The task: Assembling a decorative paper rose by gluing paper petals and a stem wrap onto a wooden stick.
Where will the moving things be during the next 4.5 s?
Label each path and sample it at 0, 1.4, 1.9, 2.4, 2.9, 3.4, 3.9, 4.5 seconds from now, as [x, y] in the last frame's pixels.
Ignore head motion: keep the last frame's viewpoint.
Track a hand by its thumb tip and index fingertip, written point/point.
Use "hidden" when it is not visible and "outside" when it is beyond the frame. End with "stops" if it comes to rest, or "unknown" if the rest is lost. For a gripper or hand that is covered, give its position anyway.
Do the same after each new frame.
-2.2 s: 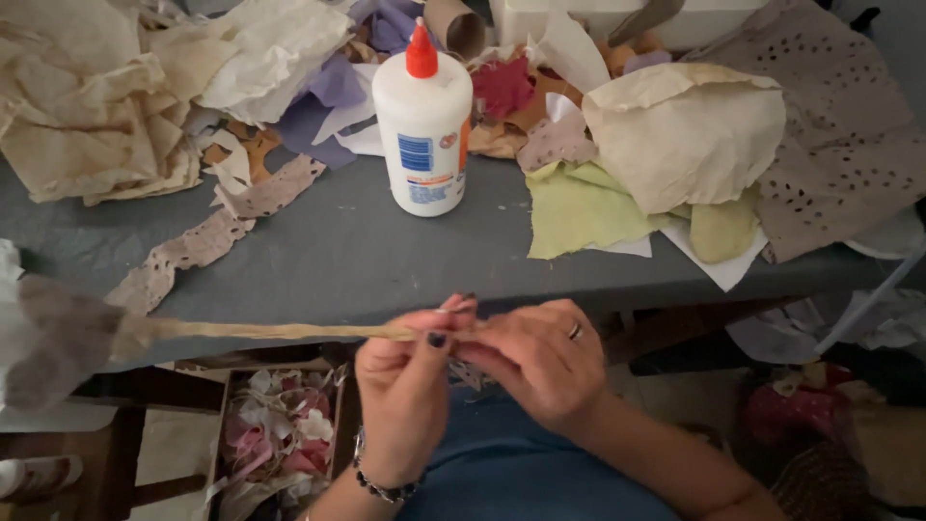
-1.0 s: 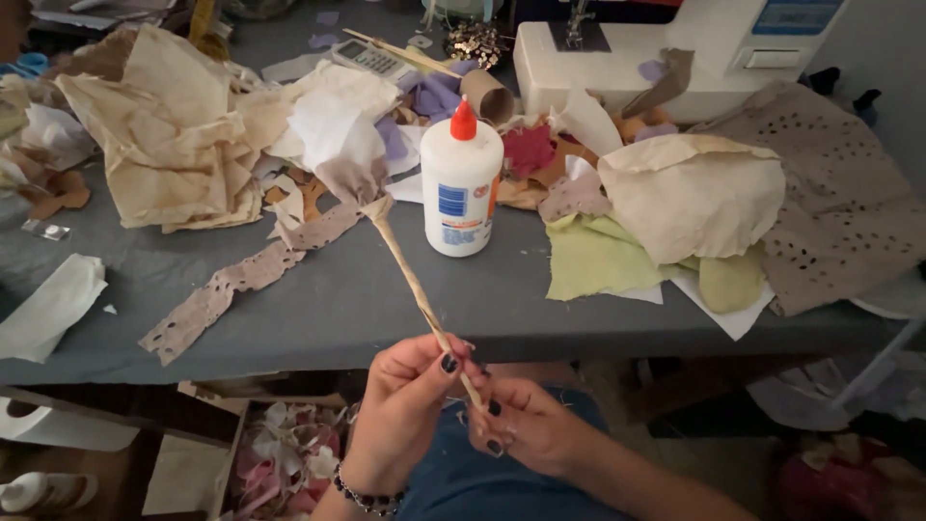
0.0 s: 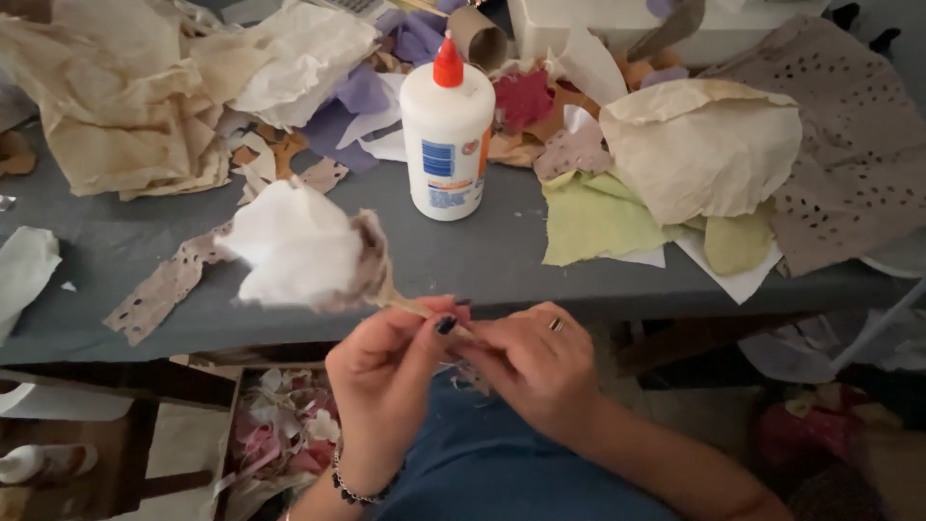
white paper rose with wrapped stem: [379, 289] [412, 262] [411, 286] [409, 279] [403, 297] [398, 292] [411, 303] [404, 308]
left hand: [438, 322]/[445, 331] [464, 334]/[474, 317] [448, 336]/[450, 334] [444, 337]/[463, 331] [450, 350]/[467, 351] [450, 334]/[463, 333] [449, 357]/[471, 355] [449, 353]/[466, 347]
right hand: [455, 347]/[469, 322] [487, 358]/[482, 374] [477, 364]/[478, 366] [474, 370]/[470, 381] [474, 377]/[464, 392] [472, 366]/[480, 366] [468, 393]/[452, 394] [475, 385]/[464, 391]

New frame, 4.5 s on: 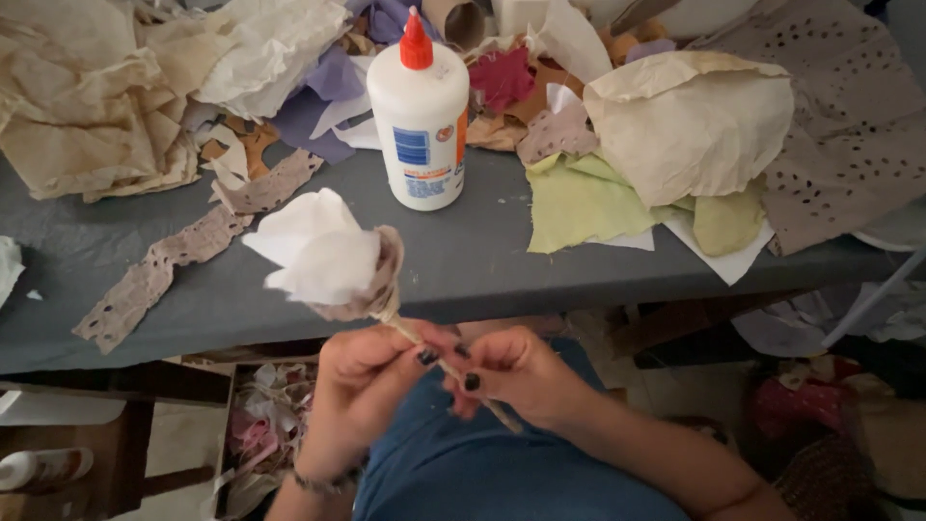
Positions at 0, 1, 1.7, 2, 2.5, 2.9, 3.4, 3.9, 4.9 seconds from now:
white paper rose with wrapped stem: [383, 307] [373, 307] [335, 290] [256, 289] [221, 322] [219, 371] [233, 302] [127, 296] outside
white glue bottle with orange cap: [420, 124] [420, 124] [420, 124] [420, 124] [420, 124] [420, 124] [420, 124] [420, 124] [475, 183]
left hand: [428, 352]/[446, 345] [425, 358]/[439, 362] [418, 336]/[429, 334] [348, 325]/[353, 315] [331, 333]/[344, 321] [326, 398]/[346, 407] [445, 367]/[452, 358] [383, 343]/[385, 349] [281, 321]/[283, 322]
right hand: [461, 381]/[451, 387] [467, 388]/[460, 404] [476, 372]/[488, 401] [506, 375]/[535, 393] [472, 346]/[492, 340] [487, 426]/[473, 442] [479, 361]/[467, 366] [497, 358]/[501, 384] [476, 185]/[483, 146]

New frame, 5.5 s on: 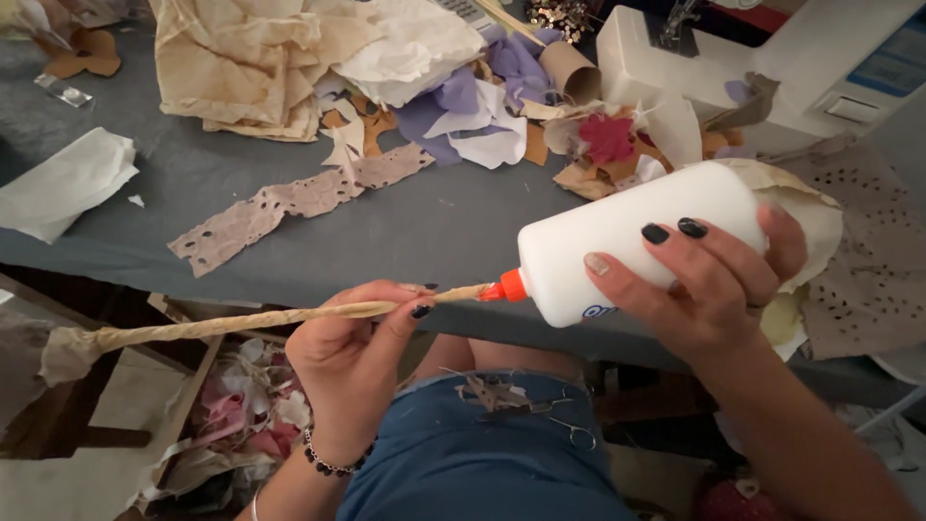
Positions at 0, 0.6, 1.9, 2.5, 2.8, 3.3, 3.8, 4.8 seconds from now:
white paper rose with wrapped stem: [72, 352] [73, 325] [77, 313] [92, 285] [170, 244] [248, 253] [310, 212] [358, 262]
white glue bottle with orange cap: [634, 243] [631, 245] [617, 255] [524, 158] [554, 164] stops
left hand: [417, 303]/[413, 306] [417, 295]/[409, 314] [413, 305]/[404, 322] [416, 310]/[416, 318] [442, 294]/[439, 313] [495, 319]/[494, 323] [523, 352]/[523, 353] [580, 390]/[591, 398]
right hand: [599, 254]/[594, 260] [588, 272]/[578, 275] [597, 273]/[573, 279] [499, 209]/[540, 133] [538, 340]/[583, 276] [541, 332]/[533, 326] [557, 369]/[582, 411] [550, 414]/[529, 428]

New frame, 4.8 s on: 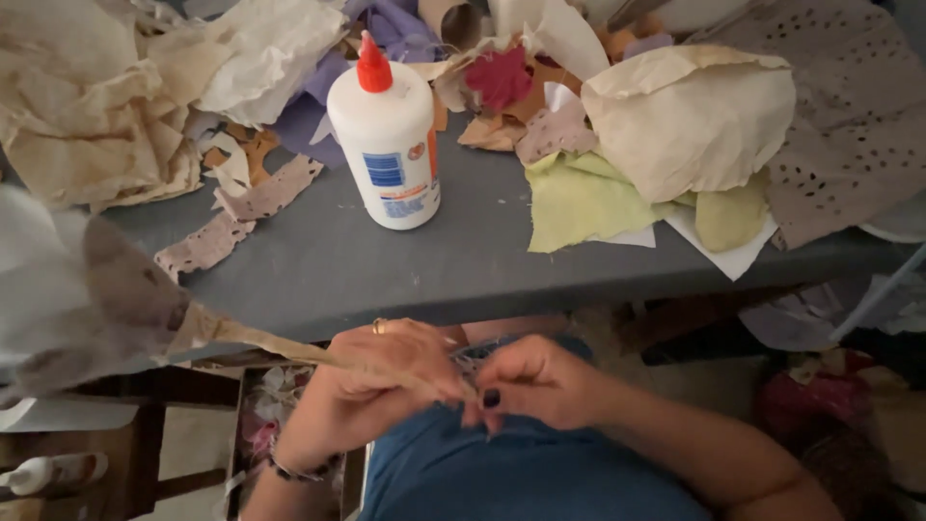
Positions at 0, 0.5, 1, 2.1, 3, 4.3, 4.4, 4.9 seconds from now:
white paper rose with wrapped stem: [195, 327] [314, 208] [249, 177] [150, 223] [401, 212] [385, 318] [389, 312] [408, 315]
left hand: [448, 394]/[464, 397] [479, 361]/[476, 339] [455, 344]/[455, 341] [432, 346]/[429, 340] [489, 362]/[451, 293] [464, 335]/[471, 321] [461, 349]/[473, 336] [475, 388]/[469, 331]
right hand: [481, 400]/[469, 417] [484, 359]/[469, 351] [489, 359]/[495, 394] [484, 360]/[490, 393] [473, 331]/[474, 327] [469, 339]/[473, 320] [473, 352]/[472, 340] [478, 361]/[480, 362]

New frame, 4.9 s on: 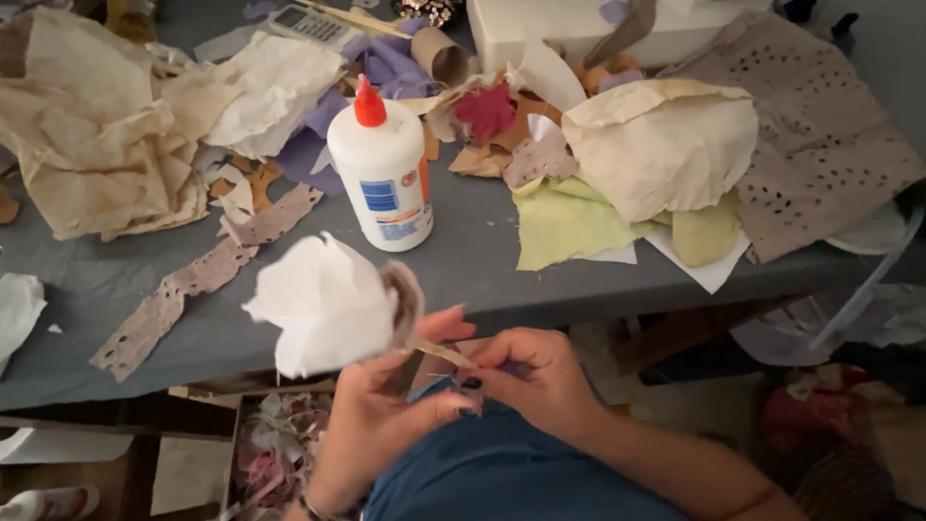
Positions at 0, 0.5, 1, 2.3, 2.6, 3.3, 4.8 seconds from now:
white paper rose with wrapped stem: [402, 333] [364, 299] [346, 293] [403, 305] [401, 308] [405, 337] [448, 374]
left hand: [466, 399]/[460, 346] [429, 345]/[430, 347] [413, 335]/[424, 334] [416, 322]/[424, 319] [405, 323]/[422, 316] [410, 354]/[411, 294] [434, 384]/[422, 381]
right hand: [469, 376]/[471, 377] [476, 377]/[475, 420] [506, 380]/[534, 414] [463, 369]/[453, 361] [480, 385]/[462, 411] [489, 411]/[476, 438] [434, 402]/[436, 370]

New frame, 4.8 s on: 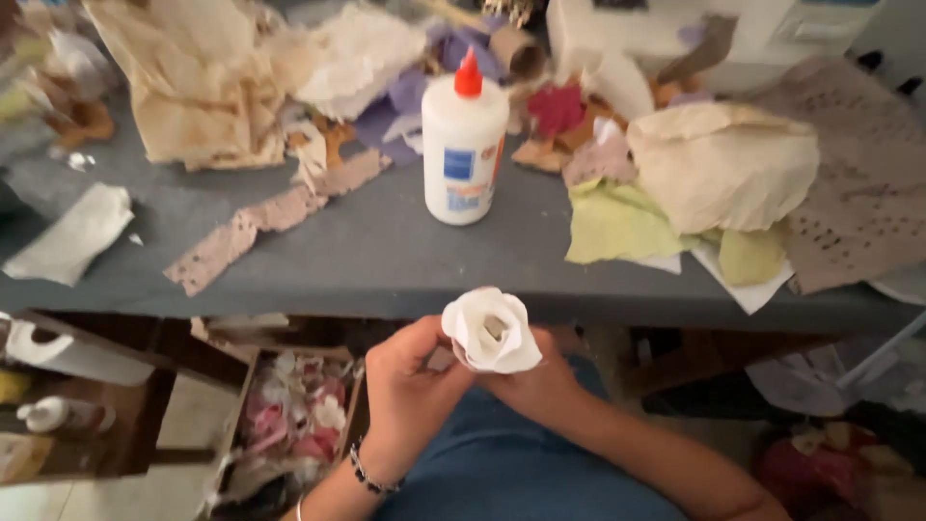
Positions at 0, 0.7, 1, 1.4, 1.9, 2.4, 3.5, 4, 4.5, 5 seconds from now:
white paper rose with wrapped stem: [485, 344] [442, 340] [434, 331] [480, 310] [477, 302] [399, 257] [234, 265] [241, 287] [400, 311] [448, 301]
left hand: [474, 349]/[464, 343] [475, 374]/[461, 356] [474, 375]/[466, 350] [482, 363]/[483, 311] [469, 331]/[476, 260] [457, 307]/[465, 298] [340, 308]/[351, 277] [350, 321]/[350, 299] [444, 331]/[467, 312] [453, 351]/[453, 330]
right hand: [464, 370]/[469, 342] [452, 394]/[454, 393] [448, 404]/[449, 404] [456, 368]/[461, 367] [458, 364]/[447, 357] [498, 358]/[466, 373] [507, 367]/[488, 370] [549, 375]/[557, 364] [467, 357]/[481, 343] [458, 369]/[454, 358]

